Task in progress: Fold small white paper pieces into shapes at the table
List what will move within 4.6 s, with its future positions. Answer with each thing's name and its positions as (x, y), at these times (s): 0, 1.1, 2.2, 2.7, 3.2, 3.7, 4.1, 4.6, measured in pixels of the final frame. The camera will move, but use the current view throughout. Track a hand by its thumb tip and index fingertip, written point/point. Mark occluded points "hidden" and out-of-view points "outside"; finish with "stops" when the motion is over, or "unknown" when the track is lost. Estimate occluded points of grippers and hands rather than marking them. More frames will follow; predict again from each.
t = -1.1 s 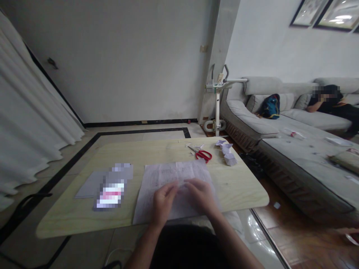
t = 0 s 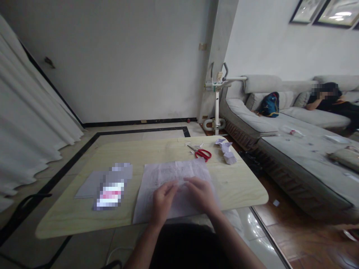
left hand: (178, 185)/(178, 181) (179, 186)/(181, 183) (181, 188)/(183, 194) (180, 187)/(180, 193) (181, 185)/(179, 191) (183, 188)/(183, 193) (183, 184)/(184, 187) (182, 188)/(184, 187)
right hand: (187, 183)/(182, 181) (187, 183)/(184, 183) (185, 187)/(184, 188) (184, 186)/(182, 189) (183, 182)/(182, 189) (183, 185)/(183, 187) (184, 182)/(183, 185) (186, 185)/(187, 189)

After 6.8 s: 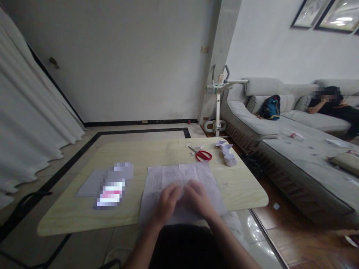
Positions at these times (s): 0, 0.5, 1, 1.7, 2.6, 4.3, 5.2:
left hand: (180, 187)/(180, 195) (182, 188)/(180, 196) (181, 190)/(181, 195) (181, 190)/(179, 199) (180, 188)/(181, 194) (178, 183)/(180, 195) (184, 187)/(185, 181)
right hand: (185, 187)/(188, 195) (185, 186)/(187, 193) (184, 187)/(186, 194) (184, 188)/(187, 195) (185, 186)/(188, 196) (198, 177)/(200, 188) (186, 184)/(187, 190)

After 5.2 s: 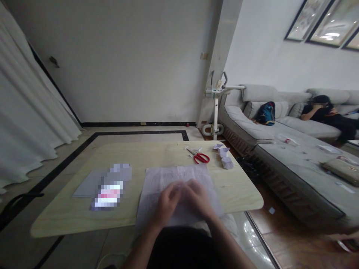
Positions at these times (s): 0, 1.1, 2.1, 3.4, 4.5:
right hand: (184, 186)/(185, 192) (184, 188)/(182, 184) (182, 191)/(183, 190) (183, 189)/(183, 192) (181, 188)/(181, 189)

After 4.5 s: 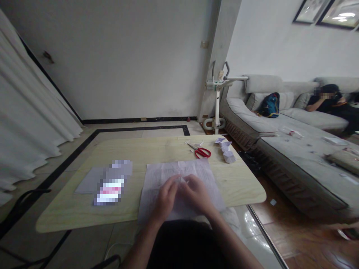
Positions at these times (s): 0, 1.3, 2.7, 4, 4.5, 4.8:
left hand: (177, 182)/(181, 176) (186, 187)/(188, 188) (179, 182)/(180, 179) (178, 183)/(178, 189) (183, 187)/(185, 188) (181, 185)/(182, 189)

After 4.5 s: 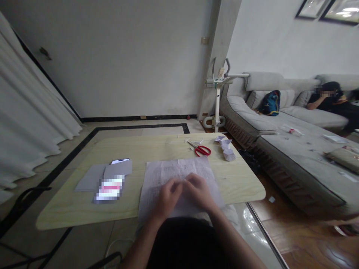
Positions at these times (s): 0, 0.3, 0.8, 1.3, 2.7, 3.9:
left hand: (183, 185)/(185, 186) (181, 182)/(182, 187) (183, 183)/(185, 185) (182, 183)/(183, 190) (186, 188)/(186, 193) (179, 181)/(179, 180)

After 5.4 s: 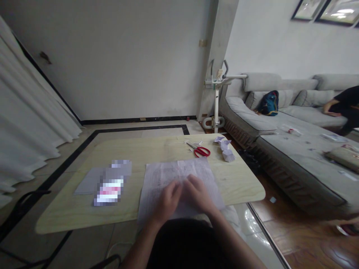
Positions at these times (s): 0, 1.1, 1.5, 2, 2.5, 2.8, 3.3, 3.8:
left hand: (183, 186)/(181, 194) (180, 182)/(181, 186) (181, 183)/(181, 184) stops

